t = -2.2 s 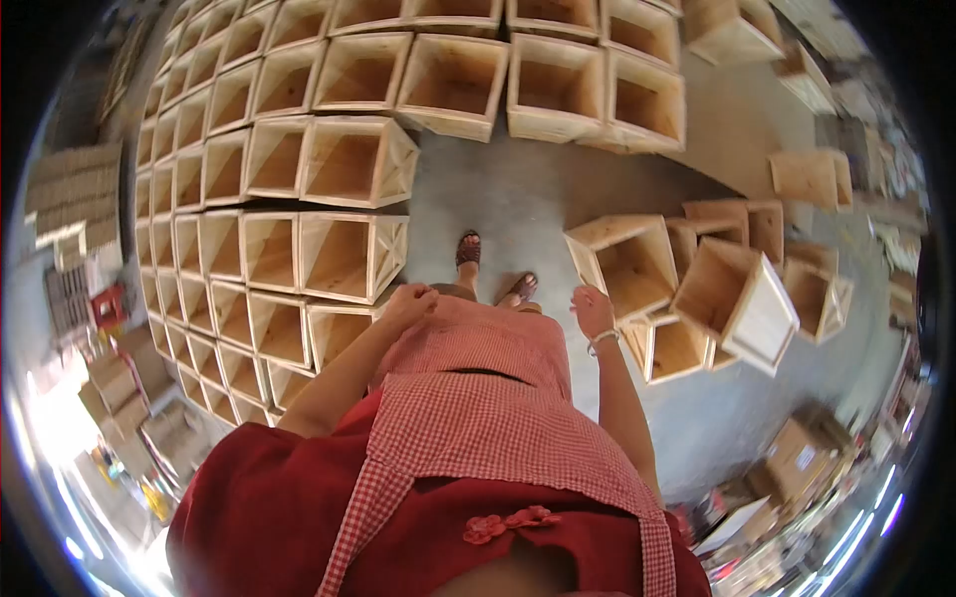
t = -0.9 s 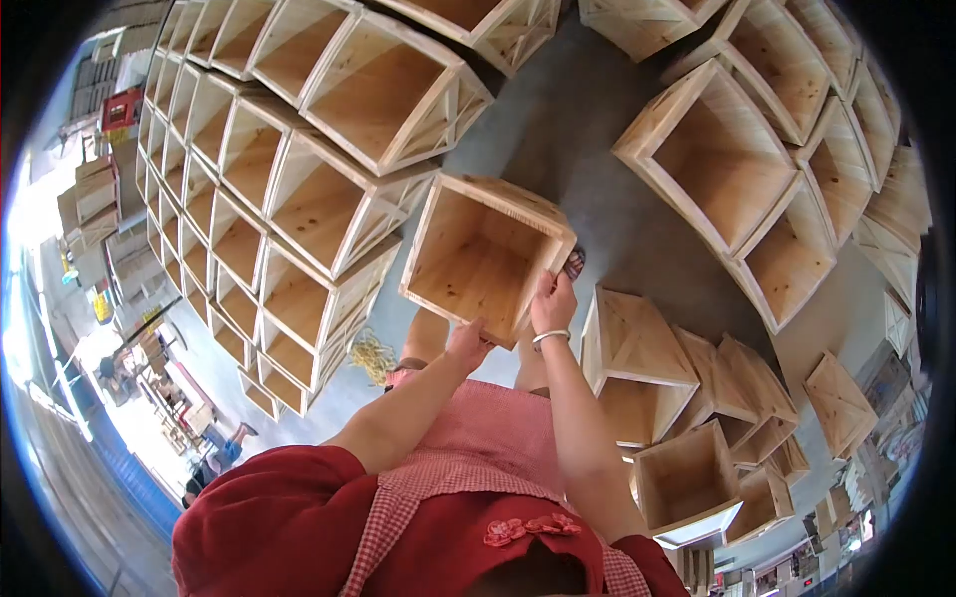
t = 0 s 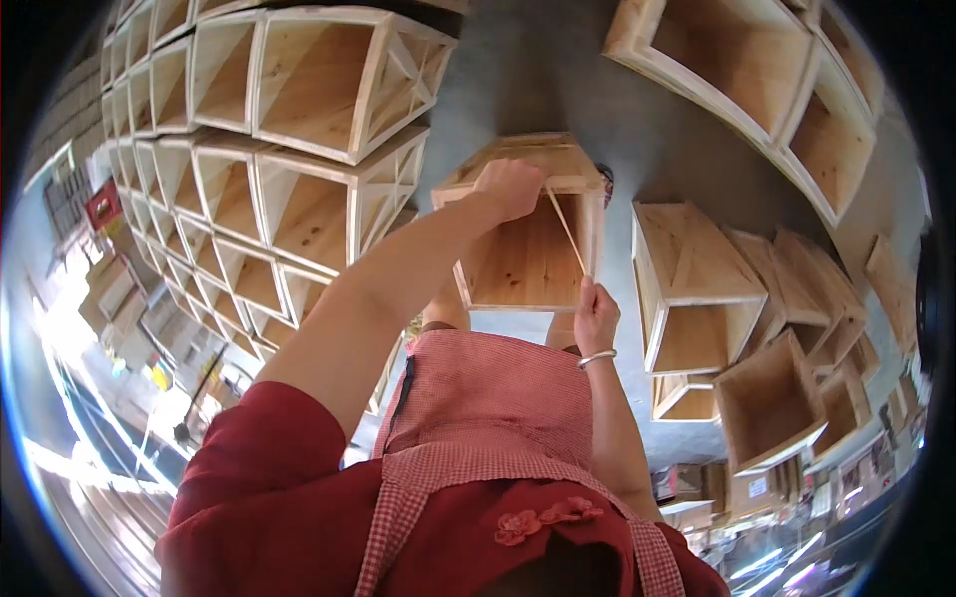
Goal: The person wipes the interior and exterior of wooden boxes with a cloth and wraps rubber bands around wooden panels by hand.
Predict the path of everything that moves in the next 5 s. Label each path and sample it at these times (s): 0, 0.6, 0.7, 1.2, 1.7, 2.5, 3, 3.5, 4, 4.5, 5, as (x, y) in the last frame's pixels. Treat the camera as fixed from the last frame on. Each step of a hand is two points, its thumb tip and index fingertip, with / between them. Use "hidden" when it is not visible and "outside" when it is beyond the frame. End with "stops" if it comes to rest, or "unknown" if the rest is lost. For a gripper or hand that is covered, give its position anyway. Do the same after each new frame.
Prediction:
wooden box with cross braces: (520, 224) (538, 292) (538, 278) (513, 260) (465, 429) (444, 426) (454, 432) (451, 411) (560, 406) (589, 381) (600, 386)
bunch of yellow rubber bands: (568, 236) (521, 367) (515, 381) (493, 434) (531, 479) (511, 454) (491, 483) (528, 477) (479, 461) (411, 445) (479, 429)
left hand: (532, 187)/(542, 177) (520, 315)/(518, 273) (580, 314)/(563, 285) (516, 292)/(514, 271) (384, 491)/(404, 446) (357, 528)/(379, 488) (389, 527)/(416, 484) (377, 516)/(396, 481) (545, 453)/(551, 437) (612, 424)/(613, 418) (627, 234)/(600, 225)
right hand: (577, 281)/(574, 302) (365, 349)/(369, 346) (385, 371)/(388, 363) (495, 402)/(495, 394) (546, 479)/(539, 475) (500, 460)/(500, 456) (477, 481)/(474, 480) (527, 481)/(528, 473) (473, 461)/(466, 459) (419, 449)/(408, 450) (468, 439)/(469, 431)

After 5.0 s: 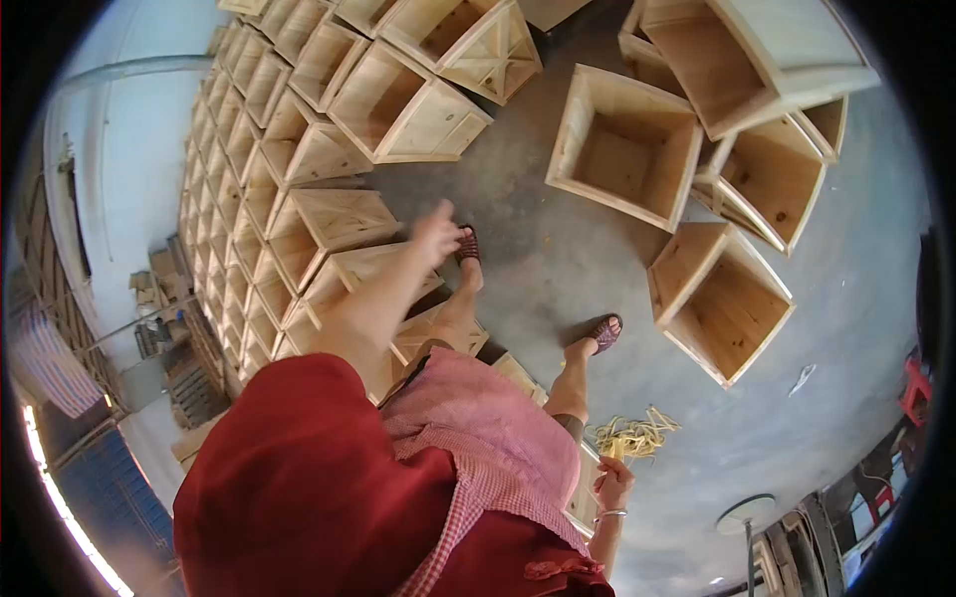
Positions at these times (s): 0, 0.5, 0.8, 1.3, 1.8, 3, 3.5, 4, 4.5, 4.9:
wooden box with cross braces: (403, 107) (401, 109) (441, 176) (429, 177) (435, 167) (450, 176) (371, 206) (288, 161) (264, 170) (307, 174)
bunch of yellow rubber bands: (612, 451) (512, 361) (478, 182) (491, 192) (447, 200) (409, 331) (470, 377) (358, 355) (338, 382) (314, 264)
left hand: (445, 203)/(452, 218) (390, 158)/(388, 161) (442, 230)/(443, 229) (441, 140)/(447, 109) (448, 138)/(453, 141) (449, 190)/(460, 179) (271, 148)/(298, 144) (180, 102)/(222, 88) (165, 117)/(206, 98) (202, 125)/(243, 110)
right hand: (610, 470)/(601, 460) (499, 363)/(494, 373) (462, 193)/(469, 207) (472, 192)/(477, 197) (431, 207)/(422, 218) (390, 321)/(401, 311) (444, 333)/(447, 341) (366, 394)/(373, 386) (301, 357)/(307, 358) (291, 273)/(300, 274)

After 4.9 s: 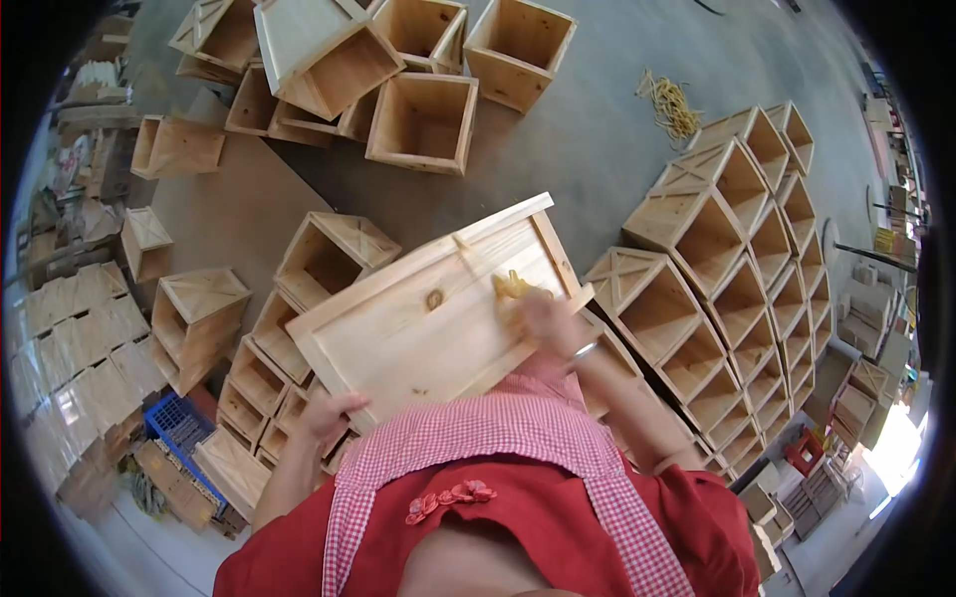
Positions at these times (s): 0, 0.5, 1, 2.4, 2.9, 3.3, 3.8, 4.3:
wooden box with cross braces: (441, 316) (550, 217) (524, 166) (531, 122) stops
wooden box with cross braces: (332, 261) (332, 261) (332, 261) (391, 279) (430, 271) (428, 269) (436, 274) (433, 279)
bunch of yellow rubber bands: (517, 290) (724, 138) (682, 208) hidden hidden hidden (444, 248) (394, 390)
left hand: (364, 402)/(366, 369) (485, 288)/(480, 269) (529, 148)/(524, 149) (423, 290)/(420, 289) (415, 264)/(395, 248) (403, 245)/(406, 242) (406, 245)/(408, 243) (436, 277)/(424, 278)
right hand: (525, 314)/(528, 310) (740, 141)/(740, 138) (694, 222)/(695, 210) (384, 235)/(392, 236) (447, 227)/(453, 227) (419, 232)/(426, 238) (476, 263)/(480, 268) (405, 385)/(399, 382)

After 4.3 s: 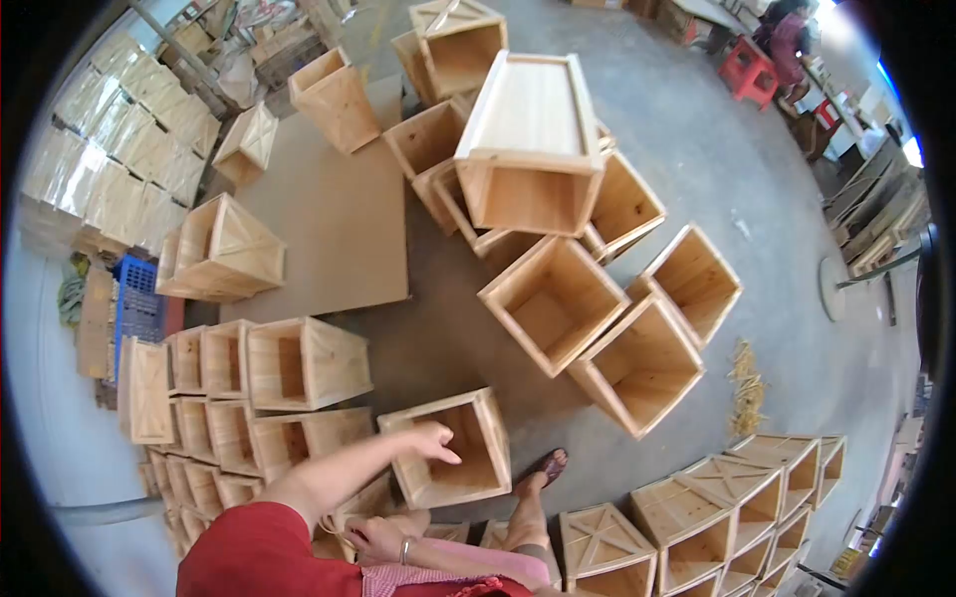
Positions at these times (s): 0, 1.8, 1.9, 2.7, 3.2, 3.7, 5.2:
wooden box with cross braces: (447, 448) (296, 474) (305, 478) (445, 450) (594, 267) (591, 284) (591, 284)
wooden box with cross braces: (306, 363) (306, 363) (306, 363) (306, 363) (306, 363) (306, 363) (387, 388)
bunch of yellow rubber bands: (338, 530) (331, 491) (292, 514) (646, 526) (568, 505) (487, 474) (373, 349)
left hand: (455, 464)/(442, 449) (180, 530)/(199, 506) (186, 526)/(205, 501) (273, 500)/(305, 468) (553, 326)/(562, 306) (290, 393)/(313, 387) (387, 337)/(383, 334)
right hand: (352, 535)/(348, 527) (345, 518)/(356, 519) (275, 524)/(289, 528) (656, 535)/(655, 539) (591, 541)/(591, 549) (492, 487)/(482, 489) (397, 356)/(398, 359)

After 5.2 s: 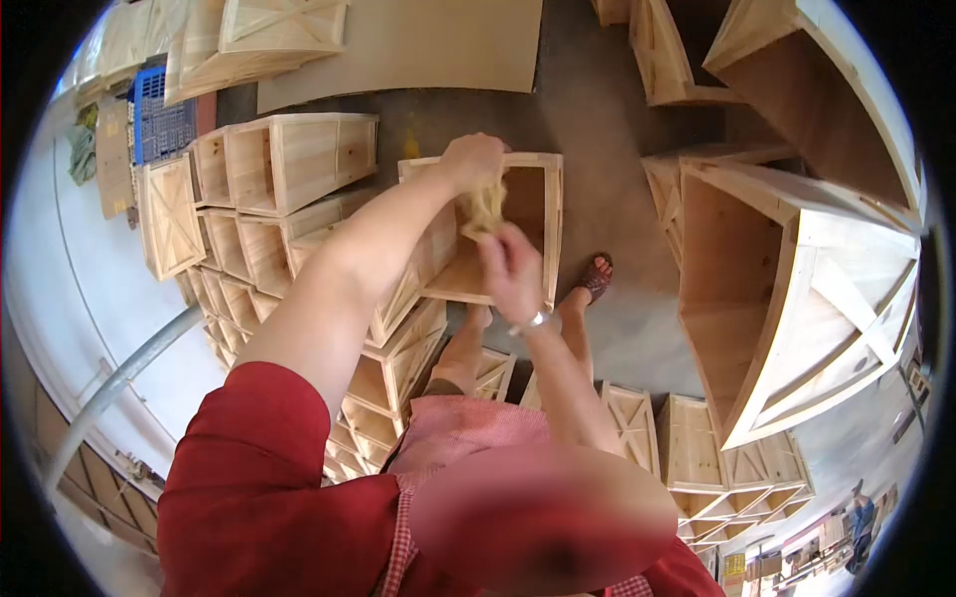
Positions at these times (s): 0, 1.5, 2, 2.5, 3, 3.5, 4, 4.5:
wooden box with cross braces: (481, 228) (495, 363) (476, 500) (439, 570) (404, 502) (292, 338) outside (403, 0)
bunch of yellow rubber bands: (484, 209) (614, 479) (584, 525) (525, 565) (538, 545) (534, 507) (529, 459) (521, 401)
left hand: (504, 174)/(498, 164) (360, 359)/(376, 343) (334, 549)/(363, 516) outside/(326, 581) (275, 552)/(283, 508) (174, 407)/(177, 343) outside (286, 71)/(278, 57)
right hand: (524, 235)/(523, 234) (600, 460)/(595, 455) (604, 535)/(602, 530) (490, 571)/(496, 562) (583, 555)/(581, 546) (652, 521)/(655, 520) (543, 499)/(546, 499) (522, 437)/(520, 409)

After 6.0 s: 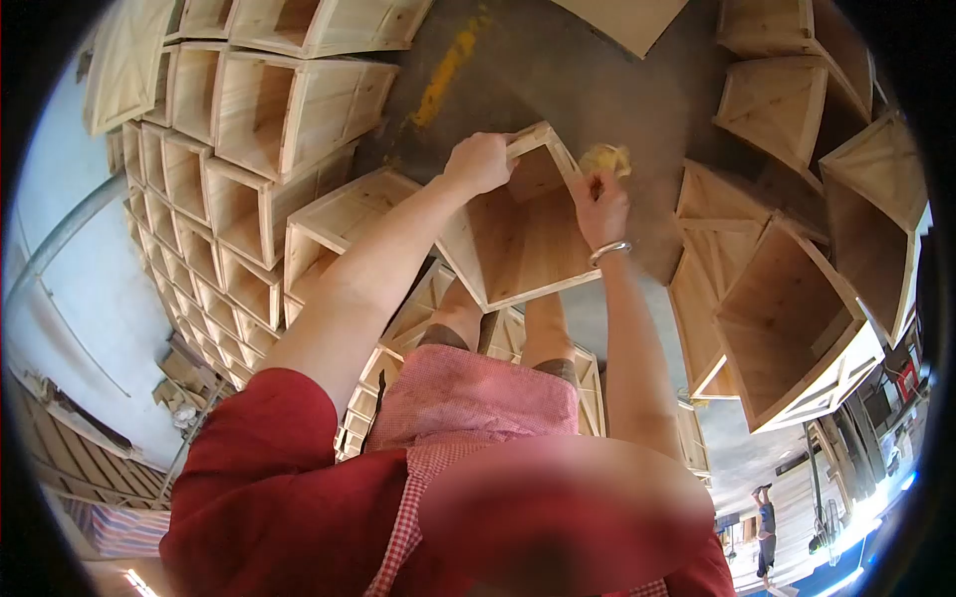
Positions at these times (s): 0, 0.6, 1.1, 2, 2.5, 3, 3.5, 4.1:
wooden box with cross braces: (515, 221) (531, 229) (566, 244) (590, 398) (500, 471) (475, 500) (564, 436) (685, 193)
bunch of yellow rubber bands: (603, 161) (553, 187) (431, 284) (685, 357) (692, 526) (515, 485) (668, 448) (693, 460)
left hand: (512, 163)/(512, 141) (518, 159)/(526, 146) (507, 255)/(499, 190) (456, 398)/(456, 355) (340, 551)/(366, 498) (337, 517)/(355, 472) (425, 477)/(437, 415) (709, 164)/(707, 156)
right hand: (580, 176)/(588, 183) (538, 213)/(543, 214) (379, 316)/(380, 309) (667, 349)/(666, 342) (693, 511)/(689, 509) (481, 494)/(480, 479) (664, 456)/(663, 452) (697, 477)/(709, 474)

